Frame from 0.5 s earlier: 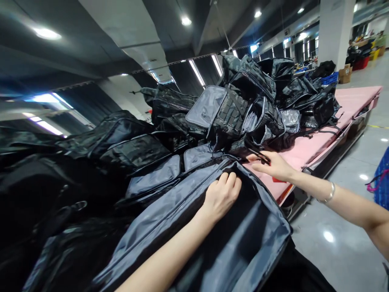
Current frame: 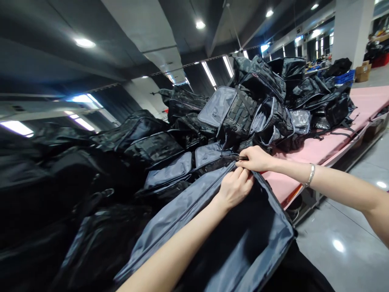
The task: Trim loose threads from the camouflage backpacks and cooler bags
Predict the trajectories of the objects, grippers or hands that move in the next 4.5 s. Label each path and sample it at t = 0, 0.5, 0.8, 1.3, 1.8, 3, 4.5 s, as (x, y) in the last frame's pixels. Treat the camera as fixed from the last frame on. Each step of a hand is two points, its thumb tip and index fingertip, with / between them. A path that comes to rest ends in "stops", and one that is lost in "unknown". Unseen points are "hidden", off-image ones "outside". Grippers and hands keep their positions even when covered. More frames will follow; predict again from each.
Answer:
open black bag with gray lining: (216, 235) (217, 227) (215, 230) (214, 239) (202, 256) (203, 250) (199, 259)
red-handled thread snips: (250, 159) (251, 150) (245, 147) (247, 153) (231, 160) (223, 164) (231, 164)
left hand: (250, 178)/(249, 178) (203, 206)/(203, 209) (125, 266)/(145, 248) (124, 244)/(130, 250) (126, 245)/(134, 237) (190, 194)/(192, 199) (203, 198)/(201, 197)
right hand: (238, 163)/(243, 166) (239, 151)/(243, 153) (234, 150)/(239, 151) (234, 157)/(234, 156) (217, 171)/(221, 168) (203, 179)/(205, 179) (217, 177)/(215, 174)

